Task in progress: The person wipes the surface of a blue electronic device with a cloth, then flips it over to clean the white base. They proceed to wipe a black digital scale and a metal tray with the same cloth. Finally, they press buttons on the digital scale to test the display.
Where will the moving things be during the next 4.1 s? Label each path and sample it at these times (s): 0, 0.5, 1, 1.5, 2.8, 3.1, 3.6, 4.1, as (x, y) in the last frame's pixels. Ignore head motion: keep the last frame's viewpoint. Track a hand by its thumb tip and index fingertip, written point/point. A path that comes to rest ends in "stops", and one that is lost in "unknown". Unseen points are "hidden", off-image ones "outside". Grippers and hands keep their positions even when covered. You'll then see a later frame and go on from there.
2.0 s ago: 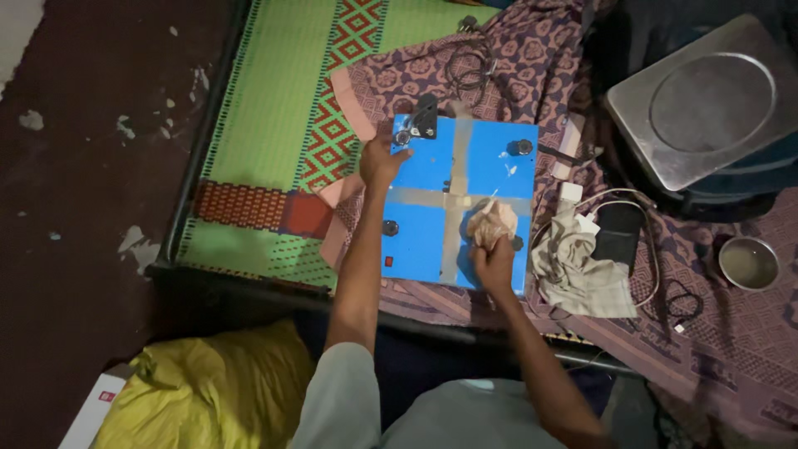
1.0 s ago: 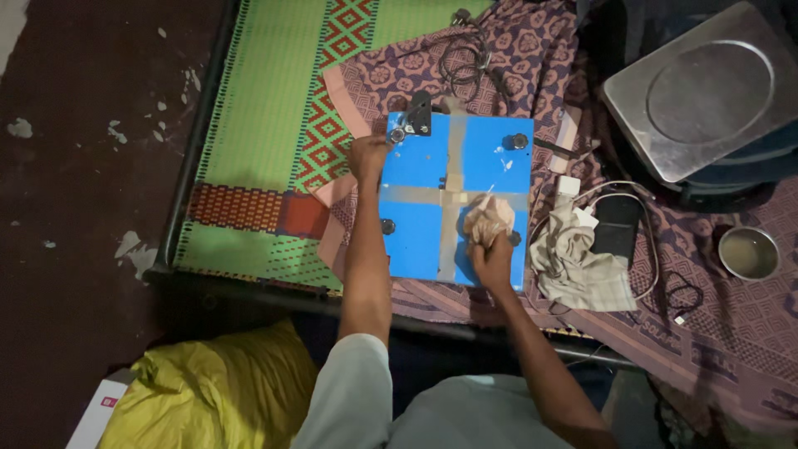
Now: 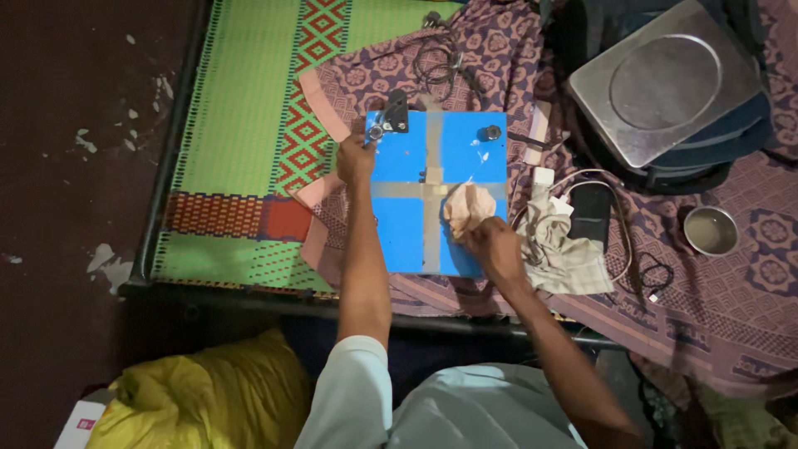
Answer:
off-white checked cloth: (561, 249) (558, 241) (542, 256) (546, 256) (382, 171) (381, 160) (372, 177) (371, 184)
left hand: (373, 143)/(365, 138) (373, 143)/(365, 138) (370, 144)/(364, 139) (370, 144)/(361, 138) (410, 176)/(406, 157) (406, 157)/(402, 134) (396, 171)/(400, 158) (400, 182)/(404, 170)
right hand: (467, 236)/(479, 234) (530, 246)/(551, 227) (553, 234)/(553, 258) (586, 220)/(577, 222) (423, 240)/(418, 229) stops

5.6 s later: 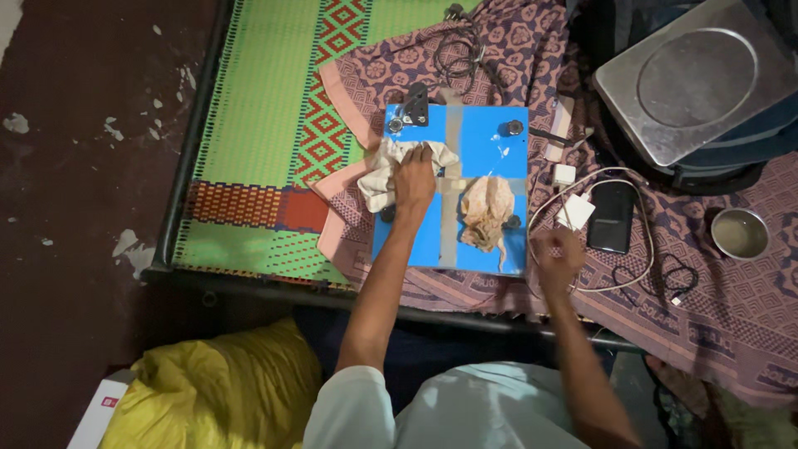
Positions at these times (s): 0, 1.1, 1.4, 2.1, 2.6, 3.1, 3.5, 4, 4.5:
off-white checked cloth: (398, 170) (401, 158) (401, 162) (399, 165) (403, 165) (404, 171) (406, 164) (407, 175) (476, 196)
left hand: (424, 163)/(424, 146) (429, 144)/(428, 131) (428, 152)/(426, 134) (428, 151)/(427, 135) (431, 157)/(429, 137) (438, 171)/(436, 149) (439, 156)/(443, 140) (428, 180)/(438, 157) (402, 207)/(391, 189)
right hand: (541, 236)/(543, 237) (596, 245)/(624, 241) (597, 244)/(626, 238) (593, 248)/(622, 237) (594, 247)/(624, 236) (596, 247)/(626, 239) (604, 242)/(637, 238) (503, 211)/(521, 189) (495, 177)/(511, 157)

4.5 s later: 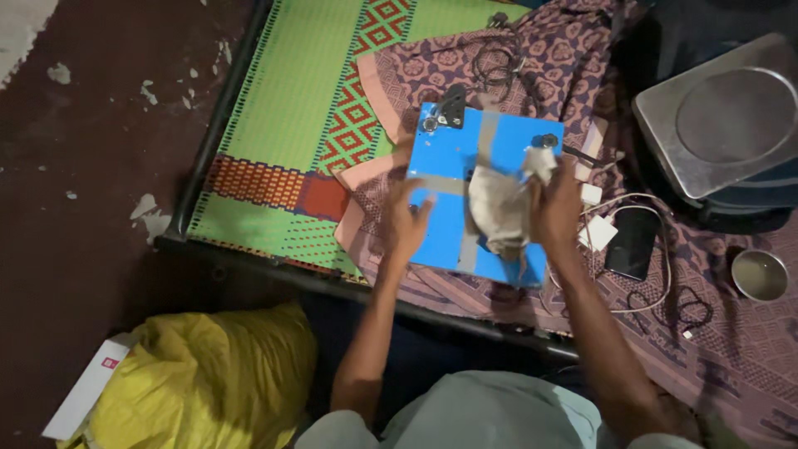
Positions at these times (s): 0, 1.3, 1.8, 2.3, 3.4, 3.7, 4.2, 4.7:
off-white checked cloth: (506, 200) (465, 189) (467, 192) (464, 164) (478, 187) (482, 178) (471, 180) (459, 170)
left hand: (432, 201)/(421, 183) (422, 194)/(395, 181) (425, 195)/(400, 183) stops
right hand: (528, 183)/(547, 165) (449, 123)/(444, 112) (446, 148)/(445, 139) (422, 164)/(418, 149) (466, 164)/(465, 148) (466, 130)/(467, 118) (444, 158)/(439, 142) (423, 166)/(414, 154)

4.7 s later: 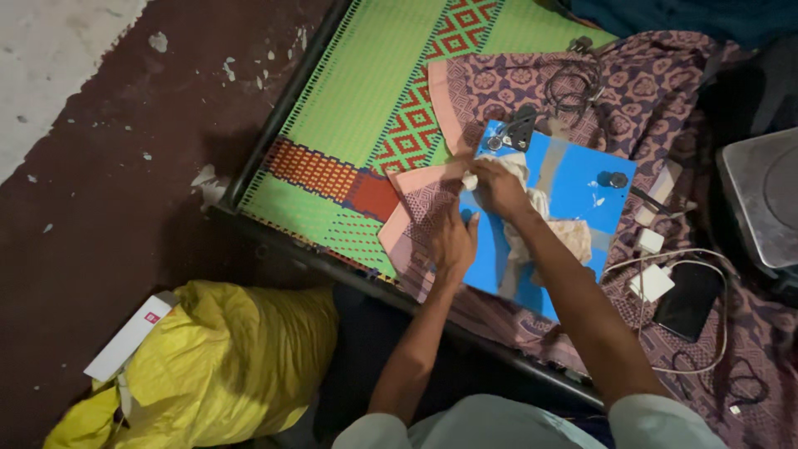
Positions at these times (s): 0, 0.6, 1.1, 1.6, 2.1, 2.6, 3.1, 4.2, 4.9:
stained beige rag: (570, 241) (570, 241) (570, 241) (570, 241) (570, 241) (570, 241) (570, 241) (559, 177) (567, 155)
off-white checked cloth: (517, 193) (529, 225) (525, 217) (517, 220) (518, 232) (620, 364) (607, 342) (599, 357) (599, 357)
right hand: (480, 183)/(473, 169) (520, 186)/(520, 182) (490, 200)/(487, 193) (492, 177)/(488, 165) (502, 187)/(494, 177) (687, 340)/(664, 339) (641, 313)/(666, 301) (569, 166)/(569, 150) (500, 126)/(509, 122)

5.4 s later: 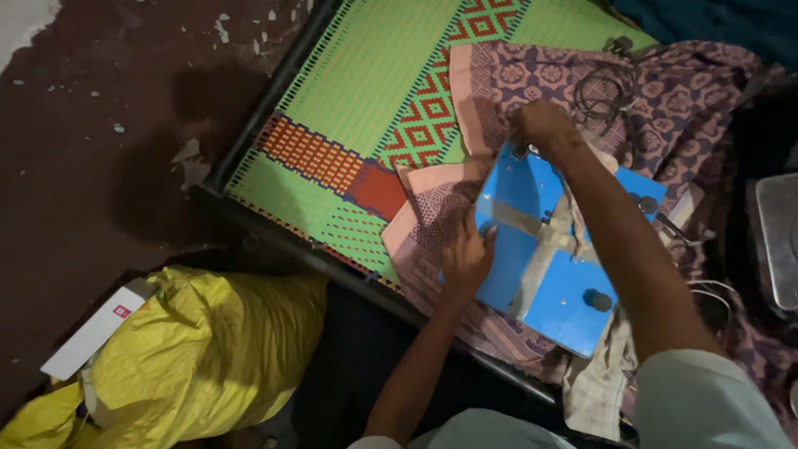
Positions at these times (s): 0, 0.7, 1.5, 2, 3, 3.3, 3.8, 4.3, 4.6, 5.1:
stained beige rag: (579, 187) (587, 188) (577, 194) (597, 172) (583, 158) (569, 150) (658, 195) (620, 187) (616, 184) (612, 186)
right hand: (515, 137)/(519, 129) (524, 135)/(519, 130) (528, 132)/(525, 131) (525, 129)/(530, 128) (509, 129)/(507, 121) (488, 143)/(486, 141) (625, 204)/(619, 196) (538, 144)/(543, 134) (538, 153)/(535, 149) (537, 165)/(537, 164)

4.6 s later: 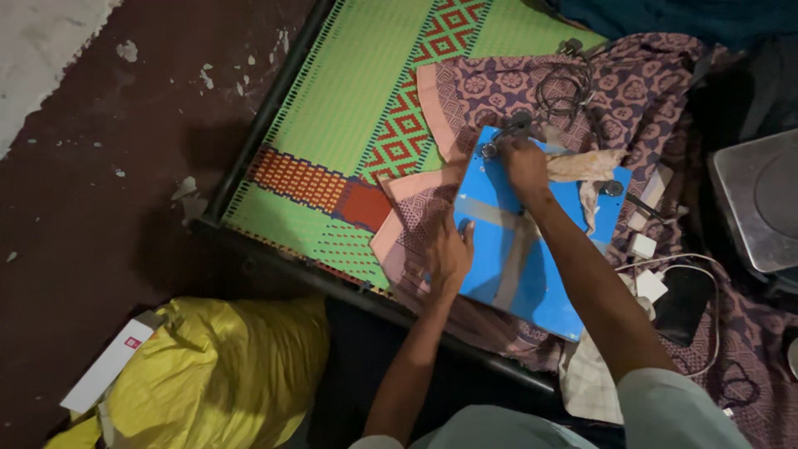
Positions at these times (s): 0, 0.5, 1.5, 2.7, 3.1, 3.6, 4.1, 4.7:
stained beige rag: (581, 168) (580, 172) (573, 179) (570, 187) stops
right hand: (507, 150)/(504, 146) (510, 162)/(510, 161) (503, 164)/(499, 144) (502, 165)/(501, 145) (499, 158)/(497, 149) (495, 159)/(497, 152) (493, 148)/(504, 149) (495, 149)/(503, 140)

